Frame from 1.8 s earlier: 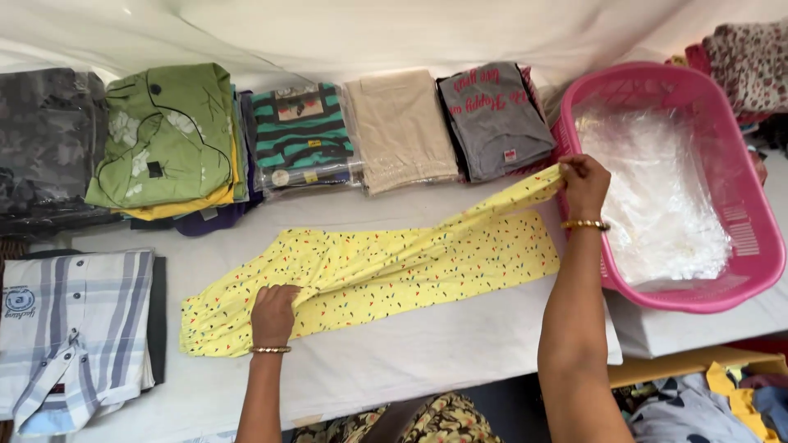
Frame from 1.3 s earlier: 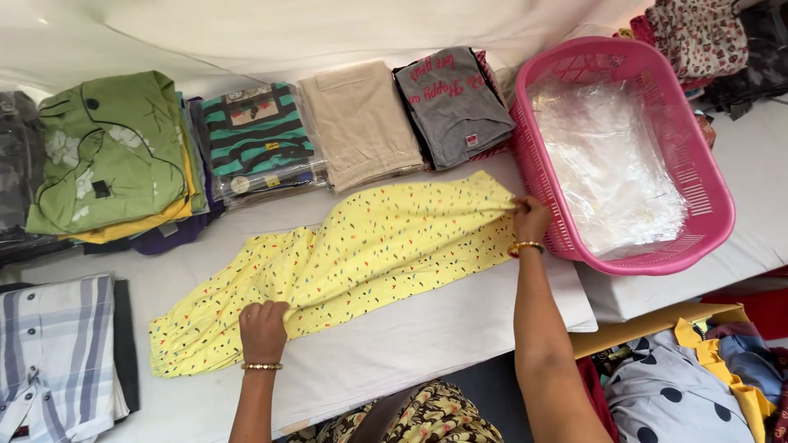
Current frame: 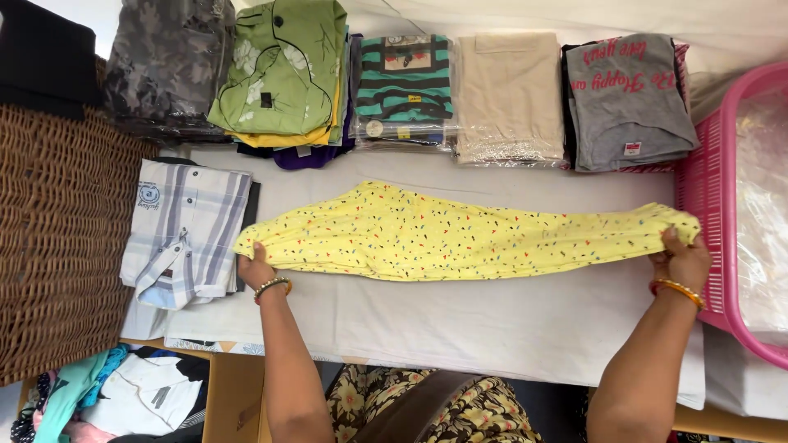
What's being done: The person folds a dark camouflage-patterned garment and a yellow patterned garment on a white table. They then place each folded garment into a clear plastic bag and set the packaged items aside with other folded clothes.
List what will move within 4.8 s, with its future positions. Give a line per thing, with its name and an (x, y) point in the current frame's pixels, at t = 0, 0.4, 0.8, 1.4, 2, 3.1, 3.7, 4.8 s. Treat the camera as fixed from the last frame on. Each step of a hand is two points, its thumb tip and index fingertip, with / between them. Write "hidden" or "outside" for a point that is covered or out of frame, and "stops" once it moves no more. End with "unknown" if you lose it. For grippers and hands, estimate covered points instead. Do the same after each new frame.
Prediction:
yellow patterned pants: (449, 239) (445, 203) (448, 218) (450, 224) (453, 228) (455, 219) (454, 225) (461, 228)
left hand: (258, 242)/(255, 238) (205, 191)/(192, 192) (269, 247)/(247, 247) (319, 265)/(277, 255) (393, 268)/(395, 268) (411, 218)/(414, 211) (386, 268)/(391, 258) (364, 260)/(356, 230)
right hand: (661, 228)/(665, 223) (695, 178)/(698, 180) (667, 227)/(683, 217) (480, 262)/(472, 256) (481, 264)/(481, 262) (456, 269)/(457, 263) (467, 269)/(463, 265) (394, 253)/(392, 227)

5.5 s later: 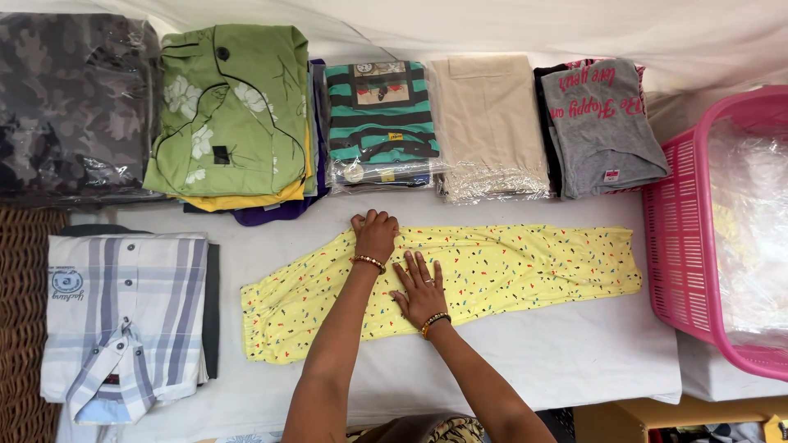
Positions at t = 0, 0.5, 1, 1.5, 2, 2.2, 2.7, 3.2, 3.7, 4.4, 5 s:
yellow patterned pants: (437, 277) (443, 277) (443, 277) (443, 277) (442, 271) (447, 276) (447, 276) (430, 276) (422, 280) (406, 284) (412, 292)
left hand: (395, 231)/(394, 231) (435, 278)/(447, 255) (348, 258)/(347, 231) (296, 287)/(286, 263) (292, 278)/(294, 274) (208, 303)/(211, 306) (300, 327)/(285, 306) (315, 328)/(280, 346) (287, 332)/(253, 346) (323, 331)/(295, 332) (471, 335)/(476, 333)
right hand: (391, 291)/(396, 263) (395, 296)/(403, 274) (389, 290)/(393, 263) (389, 288)/(392, 261) (389, 289)/(390, 263) (390, 289)/(391, 263) (361, 330)/(351, 302) (560, 307)/(575, 290) (600, 309)/(614, 292) (595, 307)/(612, 295) (601, 306)/(612, 306)

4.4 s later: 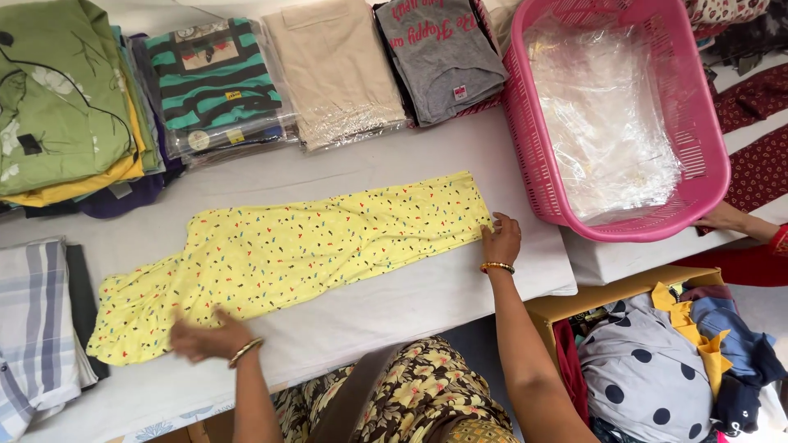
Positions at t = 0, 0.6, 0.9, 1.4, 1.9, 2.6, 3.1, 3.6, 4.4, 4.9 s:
yellow patterned pants: (298, 251) (300, 256) (303, 255) (306, 256) (302, 259) (304, 255) (304, 255) (298, 253) (271, 261) (238, 271)
left hand: (219, 315)/(183, 322) (368, 283)/(372, 280) (356, 270)/(359, 256) (329, 224)/(331, 218) (326, 211)/(322, 197) (271, 254)/(243, 234) (331, 245)/(323, 225) (280, 208)/(281, 203) (274, 260)/(278, 245) (230, 284)/(221, 270)
right hand: (481, 230)/(493, 216) (487, 228)/(497, 226) (448, 220)/(448, 206) (406, 199)/(406, 189) (395, 195)/(396, 184) (452, 192)/(466, 166) (447, 220)/(461, 192) (420, 234)/(419, 210) (390, 222)/(399, 195) (343, 250)/(360, 220)

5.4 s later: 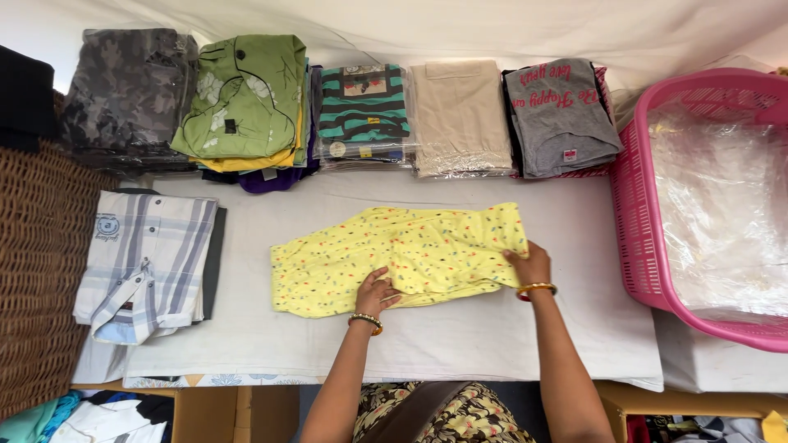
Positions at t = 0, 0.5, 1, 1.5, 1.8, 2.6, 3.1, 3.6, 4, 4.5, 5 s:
yellow patterned pants: (396, 260) (424, 261) (424, 261) (424, 261) (424, 261) (433, 262) (476, 256) (491, 261) (489, 259) (499, 251) (499, 251)
left hand: (386, 279)/(385, 269) (439, 277)/(429, 258) (459, 270)/(455, 246) (463, 261)/(459, 234) (463, 258)/(459, 231) (343, 275)/(317, 256) (437, 258)/(418, 233) (486, 303)/(488, 277) (467, 324)/(477, 291) (464, 334)/(474, 302) (468, 336)/(475, 308)
right hand: (504, 252)/(510, 246) (457, 272)/(461, 250) (479, 261)/(486, 236) (505, 251)/(518, 227) (530, 257)/(548, 235) (477, 266)/(490, 241) (506, 251)/(499, 243) (540, 263)/(547, 261) (532, 257)/(545, 239) (461, 238)/(468, 210) (436, 234)/(439, 204)

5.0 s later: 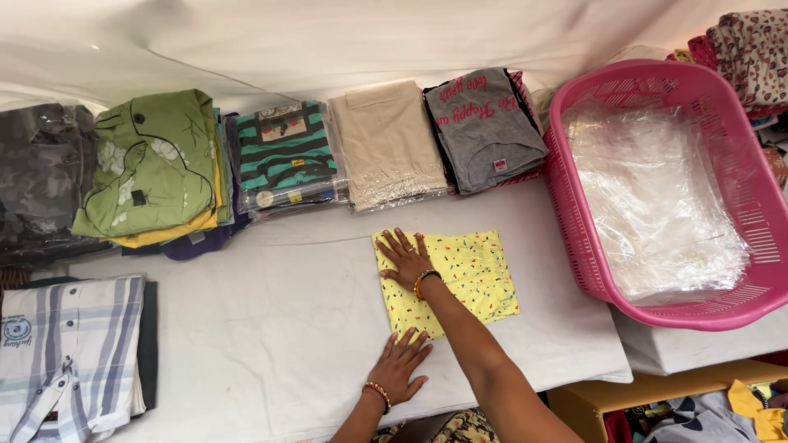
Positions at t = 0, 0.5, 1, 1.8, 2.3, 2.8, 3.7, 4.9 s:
yellow patterned pants: (446, 281) (439, 287) (441, 279) (390, 278) (389, 286) (408, 256) (407, 286) (410, 285)
left hand: (426, 379)/(429, 347) (413, 349)/(405, 323) (385, 277)/(380, 258) (391, 323)/(366, 318) (386, 326)/(368, 317) (375, 263)/(374, 237) (389, 337)/(380, 321) (377, 350)/(363, 323)
right hand: (380, 275)/(378, 244) (493, 287)/(518, 263) (487, 300)/(488, 287) (429, 301)/(439, 288) (424, 316)/(425, 295) (444, 264)/(441, 227) (437, 324)/(439, 306) (605, 257)/(635, 233)

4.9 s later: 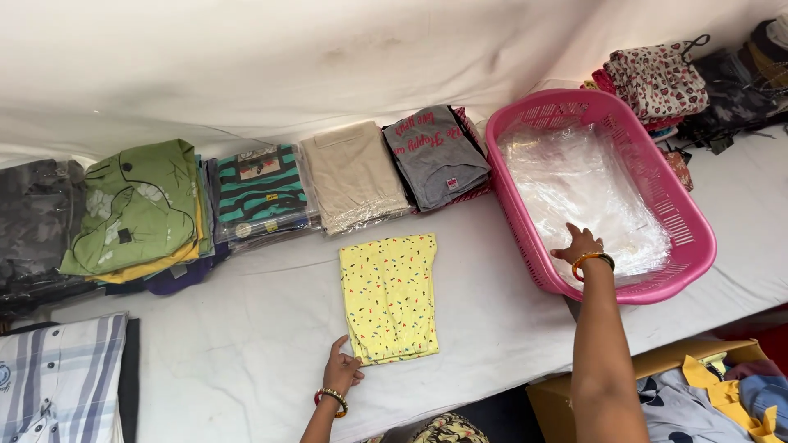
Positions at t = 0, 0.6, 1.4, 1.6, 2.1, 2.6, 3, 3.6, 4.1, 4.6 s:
yellow patterned pants: (389, 298) (389, 298) (389, 298) (383, 287) (402, 292) (397, 288) (413, 275) (394, 282) stops
clear plastic bag: hidden (577, 212) (305, 306) (285, 308) (263, 318) (261, 330) (261, 330) (219, 331) (208, 327) (278, 330)
left hand: (360, 358)/(345, 335) (350, 353)/(342, 338) (260, 336)/(235, 322) (293, 315)/(264, 298) (317, 343)/(302, 316) (401, 321)/(379, 315) (398, 331)/(400, 308) (271, 350)/(213, 342) (193, 322)/(185, 316) (317, 363)/(319, 366)
right hand: (547, 243)/(567, 219) (572, 233)/(572, 235) (411, 284)/(414, 273) (404, 301)/(425, 281) (430, 299)/(433, 286) (412, 280)/(413, 265) (408, 295)/(412, 266) (401, 311)/(387, 276) stops

